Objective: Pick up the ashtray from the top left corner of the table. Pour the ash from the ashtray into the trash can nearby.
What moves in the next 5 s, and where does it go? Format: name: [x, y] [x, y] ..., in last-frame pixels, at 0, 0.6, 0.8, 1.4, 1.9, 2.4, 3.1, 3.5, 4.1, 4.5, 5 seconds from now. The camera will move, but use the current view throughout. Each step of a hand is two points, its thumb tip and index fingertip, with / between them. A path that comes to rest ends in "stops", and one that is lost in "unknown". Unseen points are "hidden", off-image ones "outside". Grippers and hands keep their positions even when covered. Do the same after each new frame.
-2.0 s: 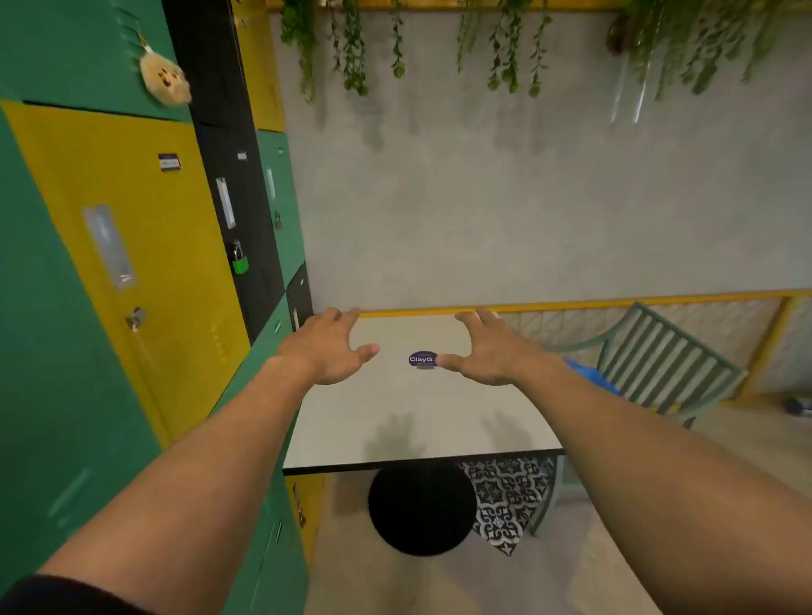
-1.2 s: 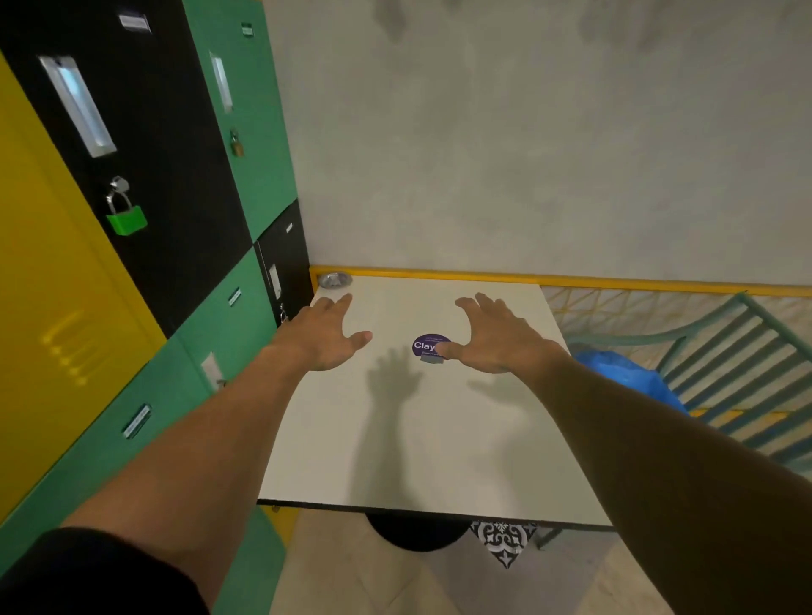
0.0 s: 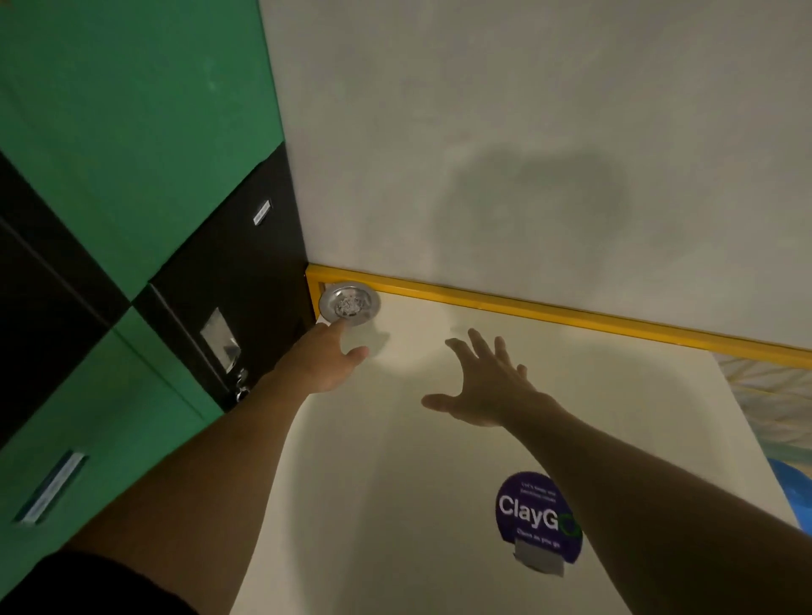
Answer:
round metal ashtray: [350, 303] [350, 303] [351, 305] [362, 311] [393, 319] [471, 344] [645, 432] [804, 528] outside outside outside
left hand: [365, 347]/[342, 318] [335, 314]/[320, 306] [331, 313]/[324, 301] [343, 312]/[342, 297] [372, 326]/[372, 302] [444, 344]/[451, 316] [621, 411]/[624, 380] [788, 506]/[782, 467] outside outside outside
right hand: [425, 398]/[448, 336] [396, 383]/[413, 326] [393, 391]/[410, 329] [392, 387]/[410, 327] [434, 332]/[442, 331] [505, 344]/[500, 344] [706, 452]/[699, 450] outside outside outside outside

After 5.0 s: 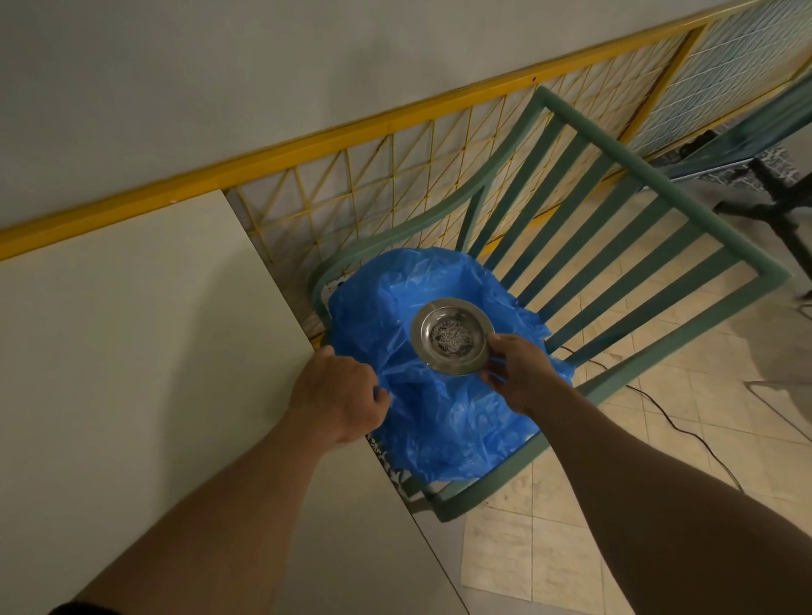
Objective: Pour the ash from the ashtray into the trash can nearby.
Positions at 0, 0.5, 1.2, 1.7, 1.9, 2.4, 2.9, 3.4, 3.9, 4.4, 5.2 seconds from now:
round metal ashtray: [453, 336] [477, 318] [468, 304] [459, 301] [458, 300] [457, 298] [460, 295] [466, 293] [476, 300] [483, 307] [491, 300]
right hand: [489, 341]/[486, 341] [510, 318]/[506, 323] [491, 308]/[486, 317] [482, 305]/[482, 317] [480, 304]/[481, 315] [479, 303]/[482, 312] [479, 303]/[482, 312] [482, 304]/[485, 315] [499, 307]/[495, 318] [509, 316]/[505, 317] [515, 321]/[518, 322]

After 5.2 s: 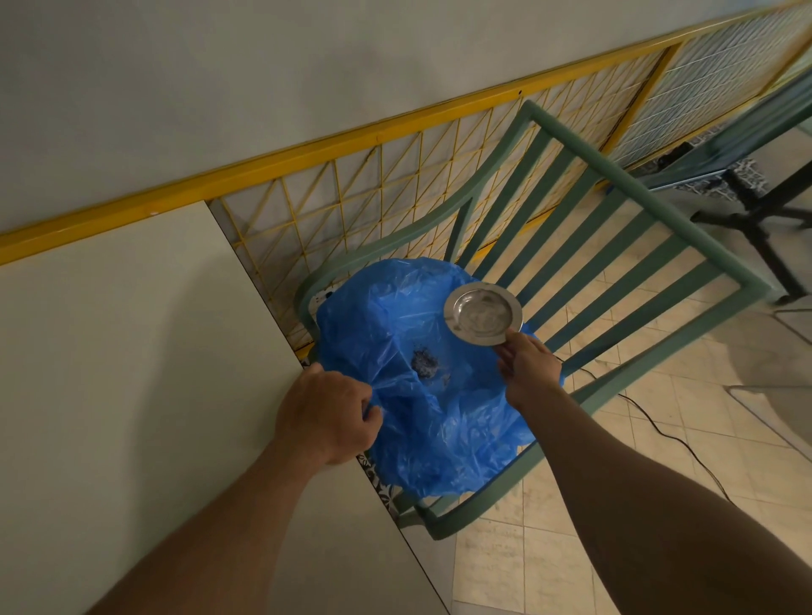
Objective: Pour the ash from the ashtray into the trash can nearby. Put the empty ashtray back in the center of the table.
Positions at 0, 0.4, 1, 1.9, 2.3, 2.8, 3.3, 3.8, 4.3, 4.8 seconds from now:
round metal ashtray: [482, 313] [486, 308] [392, 363] outside outside outside outside outside outside outside
left hand: [380, 402]/[353, 418] [380, 377]/[371, 371] [293, 404]/[294, 389] outside outside outside outside outside outside outside
right hand: [506, 334]/[509, 336] [514, 329]/[515, 332] [439, 382]/[433, 386] outside outside outside outside outside outside outside

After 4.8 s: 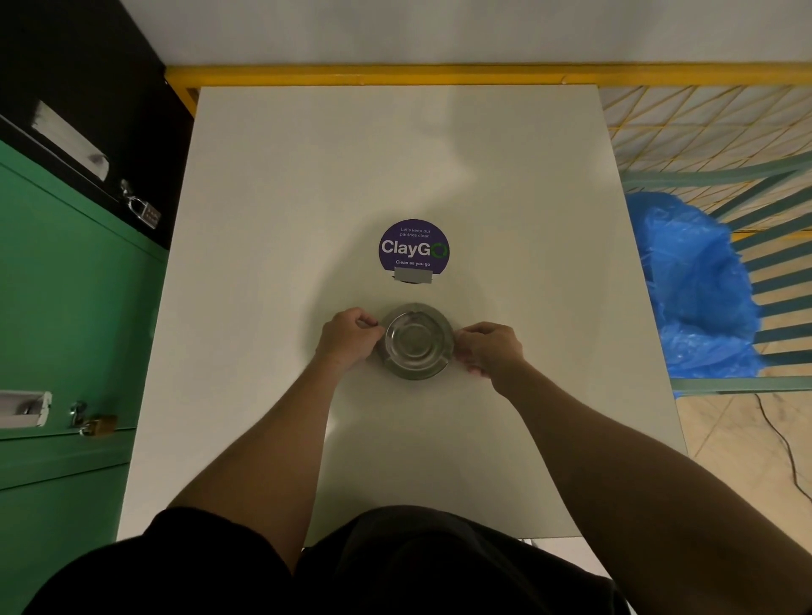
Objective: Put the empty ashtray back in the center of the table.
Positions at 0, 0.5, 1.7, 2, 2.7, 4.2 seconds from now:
round metal ashtray: [416, 340] [415, 340] [418, 291] [417, 261] [415, 248] [415, 249]
left hand: [383, 329]/[379, 326] [381, 332]/[380, 326] [384, 291]/[384, 283] [383, 263]/[384, 256] [381, 241]/[380, 235] [367, 244]/[373, 239]
right hand: [452, 336]/[457, 340] [451, 340]/[455, 342] [447, 292]/[453, 292] [446, 265]/[451, 264] [452, 245]/[454, 244] [456, 246]/[454, 242]

